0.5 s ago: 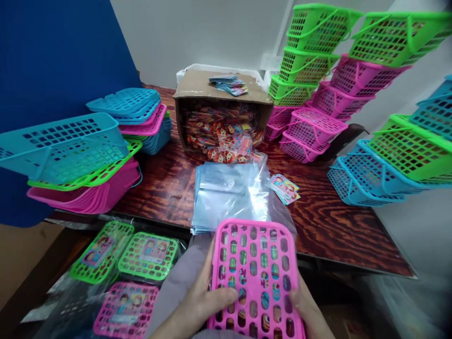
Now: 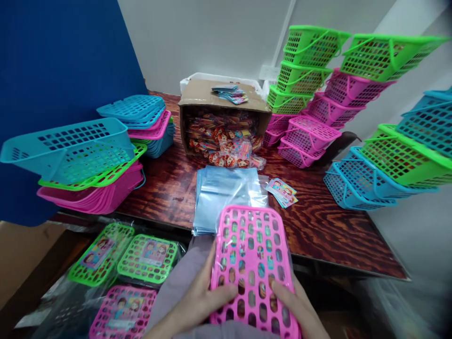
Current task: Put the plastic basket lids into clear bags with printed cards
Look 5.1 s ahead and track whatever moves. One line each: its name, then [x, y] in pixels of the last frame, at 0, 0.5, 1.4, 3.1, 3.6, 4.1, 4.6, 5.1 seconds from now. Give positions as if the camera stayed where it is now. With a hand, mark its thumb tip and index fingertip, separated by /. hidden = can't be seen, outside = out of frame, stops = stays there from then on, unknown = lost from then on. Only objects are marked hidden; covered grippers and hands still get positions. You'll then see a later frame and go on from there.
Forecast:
pink lidded basket: [251, 268] [232, 191] [232, 189] [239, 229] [240, 222] [238, 190] [230, 189] [230, 185]
clear plastic bag: [250, 250] [233, 189] [233, 185] [239, 222] [241, 217] [238, 190] [232, 189] [231, 186]
left hand: [236, 282]/[220, 234] [222, 191]/[212, 177] [217, 181]/[216, 184] [226, 222]/[218, 208] [226, 217]/[222, 204] [213, 179]/[211, 181] [205, 195]/[205, 195] [210, 194]/[211, 195]
right hand: [272, 266]/[268, 246] [248, 195]/[254, 183] [248, 191]/[244, 193] [264, 223]/[255, 217] [259, 216]/[252, 213] [254, 186]/[256, 182] [229, 199]/[224, 199] [215, 191]/[216, 196]

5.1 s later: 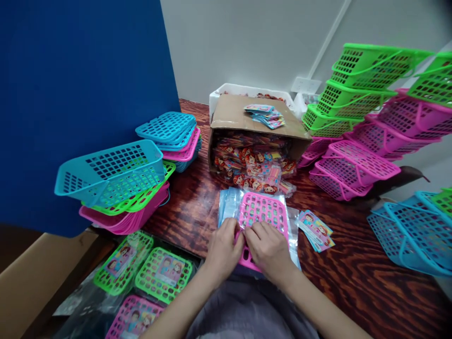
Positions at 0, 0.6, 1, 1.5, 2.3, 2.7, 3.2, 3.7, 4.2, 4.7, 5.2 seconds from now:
pink lidded basket: [263, 228] [256, 227] [255, 223] [263, 224] [262, 232] [262, 230] [270, 231] [270, 229] [278, 231] [276, 229] [275, 228]
clear plastic bag: [263, 229] [257, 229] [257, 224] [265, 225] [263, 236] [263, 235] [269, 237] [269, 236] [275, 238] stops
left hand: [239, 233]/[241, 236] [233, 218]/[234, 222] [229, 213]/[231, 218] [228, 243]/[235, 243] [233, 252]/[233, 240] [244, 255]/[235, 233] [245, 255]/[240, 243] [237, 247]/[241, 235] [241, 265]/[232, 241] [262, 252]/[277, 232] [264, 256]/[269, 248]
right hand: [247, 234]/[246, 238] [241, 236]/[238, 224] [238, 242]/[230, 233] [251, 253]/[243, 242] [290, 279]/[288, 273] [287, 269]/[286, 254] [300, 280]/[305, 271] [287, 268]/[291, 252] [296, 273]/[302, 264] [296, 275]/[300, 260] [297, 282]/[300, 264]

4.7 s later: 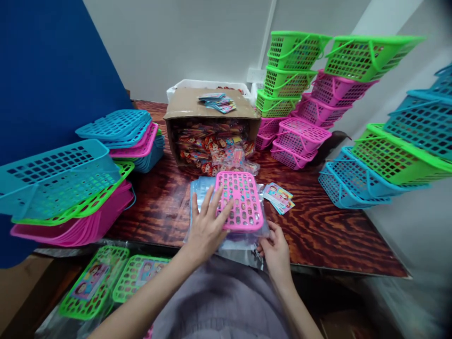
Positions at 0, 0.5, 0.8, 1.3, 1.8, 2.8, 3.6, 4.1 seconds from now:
printed cartoon card: [278, 198] [278, 198] [278, 198] [278, 198] [278, 198] [278, 198] [304, 195] [246, 261]
left hand: [228, 223]/[235, 200] [228, 225]/[232, 217] [232, 225]/[235, 221] [209, 230]/[210, 220] [211, 239]/[210, 220] [227, 231]/[237, 216] [233, 236]/[242, 235] [239, 227]/[239, 230]
right hand: [260, 235]/[265, 223] [262, 241]/[265, 227] [258, 237]/[265, 221] [269, 237]/[266, 236] [267, 236]/[272, 224] [290, 221]/[285, 214] [319, 197]/[317, 202] [262, 256]/[264, 267]

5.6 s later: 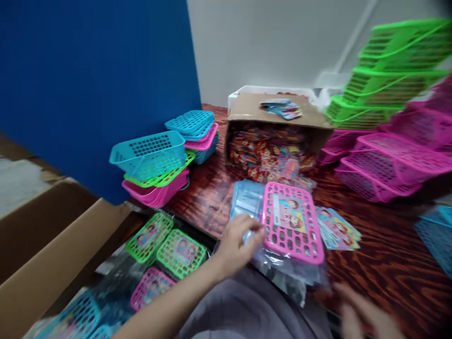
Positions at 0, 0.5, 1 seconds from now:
pink lidded basket: [292, 223] [285, 223] [197, 272]
clear plastic bag: [292, 230] [284, 231] [195, 290]
printed cartoon card: [289, 214] [282, 215] [193, 258]
left hand: [267, 233]/[265, 228] [270, 215]/[259, 227] [163, 287]/[178, 267]

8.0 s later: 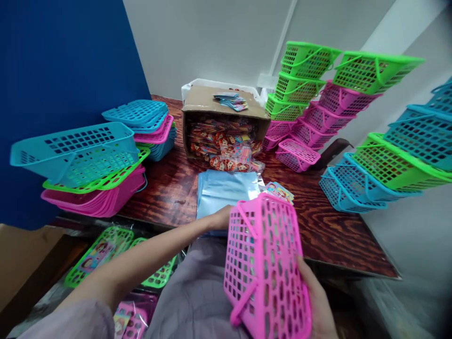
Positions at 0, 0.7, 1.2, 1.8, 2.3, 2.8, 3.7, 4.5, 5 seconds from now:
pink lidded basket: [267, 266] [248, 271] [248, 266] [247, 261] stops
clear plastic bag: [230, 195] [231, 196] [232, 194] [234, 195] [234, 192] [234, 191] [233, 192] [237, 193] [239, 198]
left hand: [243, 225]/[243, 227] [239, 208]/[235, 212] [229, 206]/[228, 210] [237, 204]/[238, 207] [239, 204]/[237, 207] [229, 202]/[233, 203] [220, 216]/[221, 214] [223, 209]/[223, 213] [217, 239]/[224, 234]
right hand: [291, 256]/[270, 254] [267, 260]/[263, 253] unknown

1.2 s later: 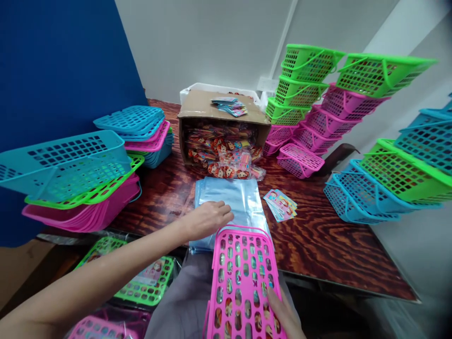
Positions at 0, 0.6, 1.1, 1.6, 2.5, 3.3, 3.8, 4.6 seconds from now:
clear plastic bag: [230, 207] [232, 208] [232, 204] [232, 203] [231, 203] [235, 206] [237, 212] [237, 222]
left hand: [227, 221]/[225, 224] [235, 218]/[236, 222] [238, 218]/[236, 222] [227, 215]/[232, 216] [217, 231]/[218, 229] [219, 225]/[220, 229] [212, 261]/[220, 255] [228, 239]/[228, 244]

